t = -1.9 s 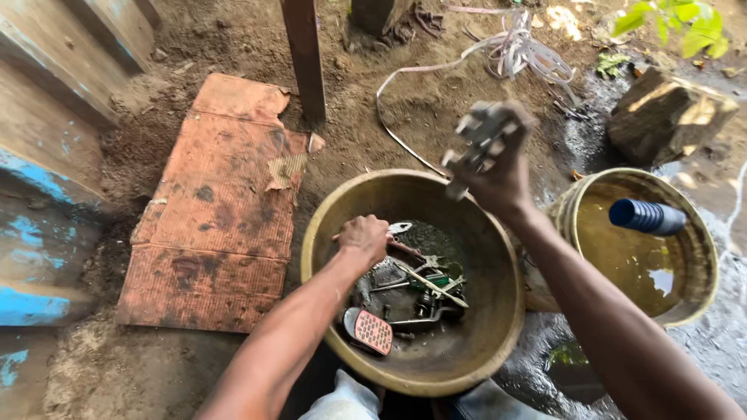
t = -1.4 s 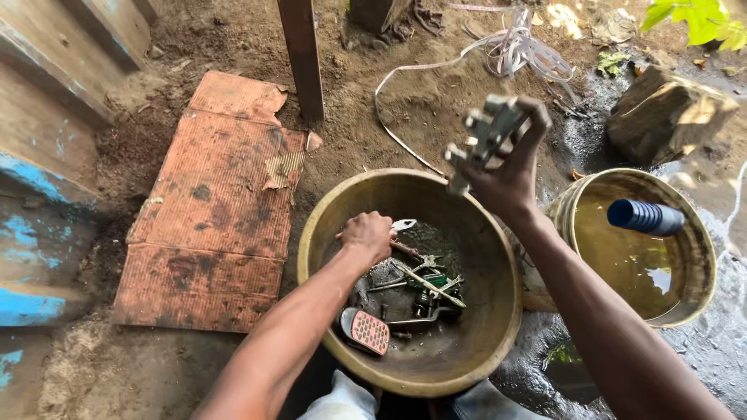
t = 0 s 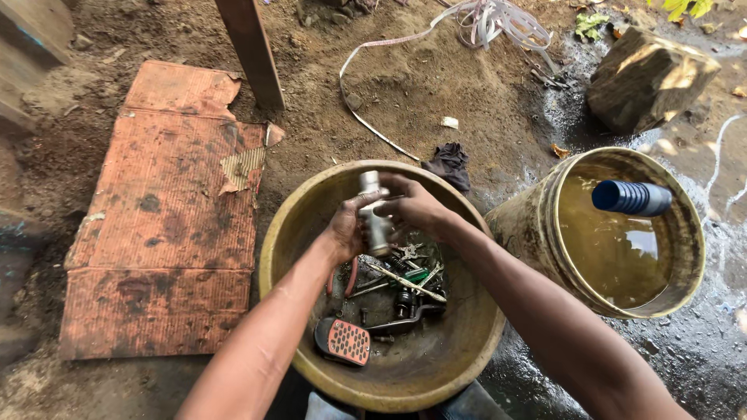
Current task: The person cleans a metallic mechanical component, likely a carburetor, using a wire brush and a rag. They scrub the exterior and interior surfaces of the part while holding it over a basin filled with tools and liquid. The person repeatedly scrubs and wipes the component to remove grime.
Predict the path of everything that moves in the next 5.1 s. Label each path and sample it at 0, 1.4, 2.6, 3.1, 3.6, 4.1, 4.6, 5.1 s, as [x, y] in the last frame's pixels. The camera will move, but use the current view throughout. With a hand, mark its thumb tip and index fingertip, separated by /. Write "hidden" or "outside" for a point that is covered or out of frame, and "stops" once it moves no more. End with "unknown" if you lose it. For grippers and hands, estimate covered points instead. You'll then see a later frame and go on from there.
silver metal cylinder component with mounting lugs: [373, 213] [359, 217] [357, 213] [355, 234] [358, 223] [365, 223] [371, 197] [361, 221]
left hand: [375, 202]/[382, 209] [359, 184]/[373, 196] [351, 191]/[363, 207] [348, 192]/[361, 207] [348, 201]/[356, 209] [361, 192]/[367, 202] [383, 209]/[380, 181] [357, 194]/[367, 195]
right hand: [380, 212]/[379, 173] [422, 202]/[424, 200] [368, 233]/[371, 233] [401, 221]/[417, 222] [364, 199]/[369, 211] [387, 212]/[375, 201] [406, 228]/[404, 222] [400, 231]/[415, 234]

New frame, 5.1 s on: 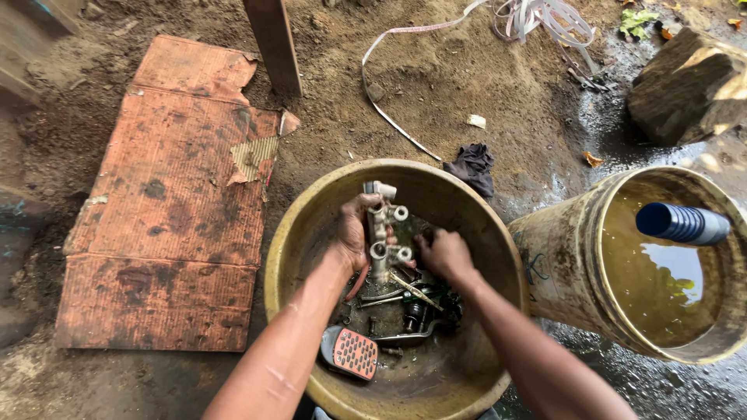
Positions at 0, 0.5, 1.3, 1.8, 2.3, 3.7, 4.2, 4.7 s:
silver metal cylinder component with mounting lugs: [381, 231] [381, 251] [378, 237] [389, 239] [371, 225] [356, 226] [360, 227] [365, 234]
red-handled combination pliers: [355, 285] [355, 285] [355, 285] [355, 285] [355, 285] [428, 242] [427, 205] [435, 202]
left hand: [380, 201]/[389, 201] [376, 197]/[389, 216] [359, 195]/[393, 212] [365, 192]/[399, 217] [343, 180]/[382, 205] [334, 185]/[378, 203] [340, 190]/[375, 207] [354, 201]/[386, 217]
right hand: [418, 239]/[434, 242] [388, 209]/[395, 223] [397, 229]/[389, 209] [385, 232]/[401, 216] [427, 271]/[414, 261] [437, 240]/[420, 237] [427, 226]/[439, 219] [416, 215]/[417, 209]

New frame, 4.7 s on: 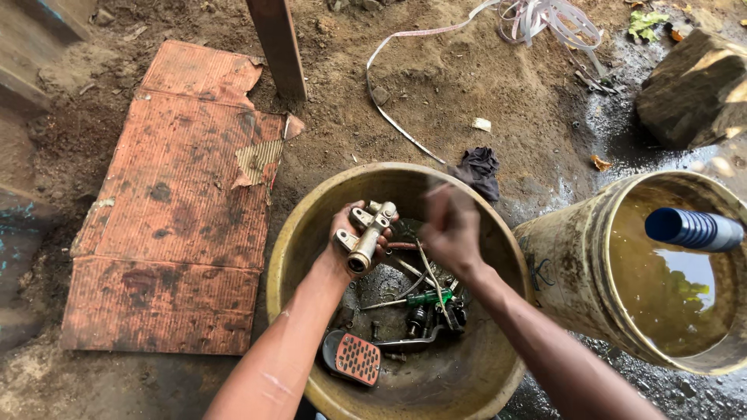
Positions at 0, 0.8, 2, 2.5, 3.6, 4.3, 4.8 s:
red-handled combination pliers: [438, 204] [406, 228] [451, 207] [428, 222] [420, 226] [415, 222] [425, 225]
left hand: [359, 203]/[390, 219] [366, 207]/[393, 222] [361, 209]/[395, 227] [356, 205]/[393, 220] [357, 201]/[400, 205] [354, 200]/[400, 201] [367, 203]/[409, 208]
right hand: [420, 217]/[421, 212] [424, 229]/[426, 226] [445, 218]/[461, 210] [429, 239]/[421, 243] [445, 243]/[441, 239] [432, 242]/[422, 224] [438, 245]/[447, 240]

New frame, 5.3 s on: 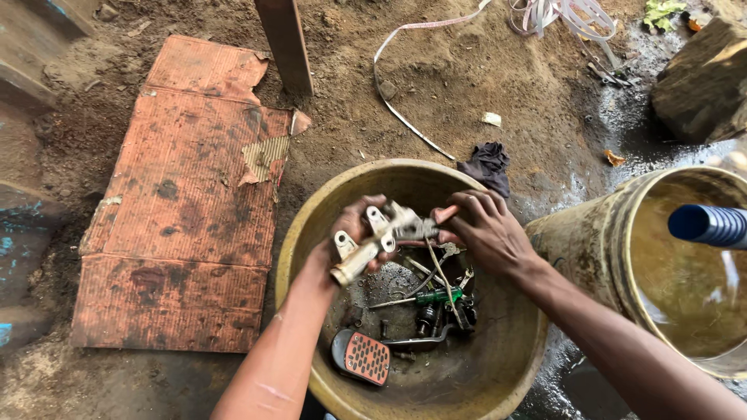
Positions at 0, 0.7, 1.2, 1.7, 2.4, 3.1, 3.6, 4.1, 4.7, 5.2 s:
silver metal cylinder component with mounting lugs: [372, 245] [370, 229] [371, 238] [364, 218] [375, 233] [371, 223] [377, 226] [369, 222] [374, 222] [363, 216]
red-handled combination pliers: [434, 224] [437, 247] [431, 229] [437, 220] [438, 237] [443, 253] [446, 254] [443, 244] [433, 239] [443, 240]
left hand: [382, 198]/[401, 226] [371, 210]/[391, 181] [378, 214]/[390, 196] [345, 185]/[391, 207] [338, 184]/[393, 230] [342, 167]/[375, 214] [363, 174]/[384, 213] [347, 169]/[373, 212] [338, 167]/[378, 202] [332, 176]/[366, 201]
right hand: [447, 238]/[443, 214] [458, 271]/[432, 271] [451, 251]/[447, 234] [470, 232]/[448, 206] [471, 245]/[445, 229] [500, 281]/[445, 270] [469, 279]/[443, 280] [458, 251]/[449, 263] [453, 255]/[449, 242] [454, 248]/[449, 251]

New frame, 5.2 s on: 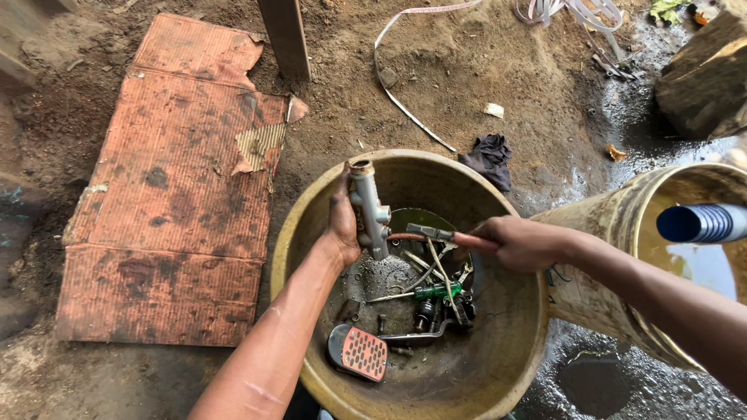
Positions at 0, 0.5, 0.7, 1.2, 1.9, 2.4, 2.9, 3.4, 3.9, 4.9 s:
silver metal cylinder component with mounting lugs: [370, 210] [384, 214] [388, 214] [374, 208] [381, 214] [371, 207] [376, 212] [372, 205] stops
red-handled combination pliers: [452, 237] [447, 255] [436, 245] [447, 242] [446, 260] [434, 222] [443, 254] [431, 224] [393, 259] [408, 258]
left hand: [340, 168]/[374, 195] [368, 175]/[393, 190] [371, 174]/[395, 200] [345, 172]/[377, 194] [362, 181]/[391, 200] [341, 177]/[375, 195] [352, 178]/[386, 198] [347, 172]/[379, 192] [340, 170]/[368, 188] [340, 175]/[368, 174]
right hand: [464, 245]/[457, 248] [461, 271]/[442, 279] [458, 256]/[444, 243] [457, 251]/[455, 261] [492, 290]/[457, 286] [465, 242]/[442, 207] [476, 286]/[446, 280] [447, 241]/[446, 205] [425, 278]/[389, 259] [401, 214]/[396, 208]

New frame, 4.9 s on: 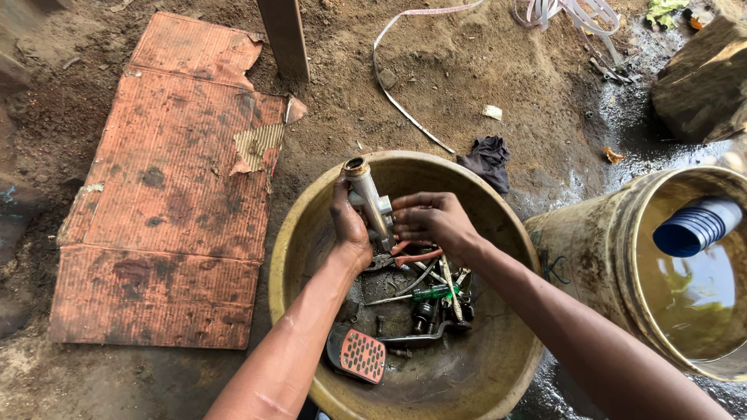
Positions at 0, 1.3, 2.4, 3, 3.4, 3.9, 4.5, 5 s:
silver metal cylinder component with mounting lugs: [369, 204] [368, 210] [387, 215] [416, 202] [430, 203] [434, 211] [456, 196] [459, 195]
red-handled combination pliers: [400, 257] [400, 257] [400, 257] [400, 257] [424, 264] [432, 276] [403, 244] [380, 203]
left hand: [338, 176]/[366, 175] [338, 184]/[362, 193] [361, 189]/[390, 196] [413, 209]/[422, 225] [392, 279]/[393, 261] [402, 293]/[405, 279] [413, 241]/[417, 242] [381, 177]/[379, 190]
right hand: [399, 216]/[395, 210] [415, 211]/[408, 204] [436, 226]/[420, 221] [413, 234]/[410, 199] [428, 234]/[432, 198] [436, 231]/[427, 202] [474, 192]/[455, 176] [455, 206]/[480, 131]

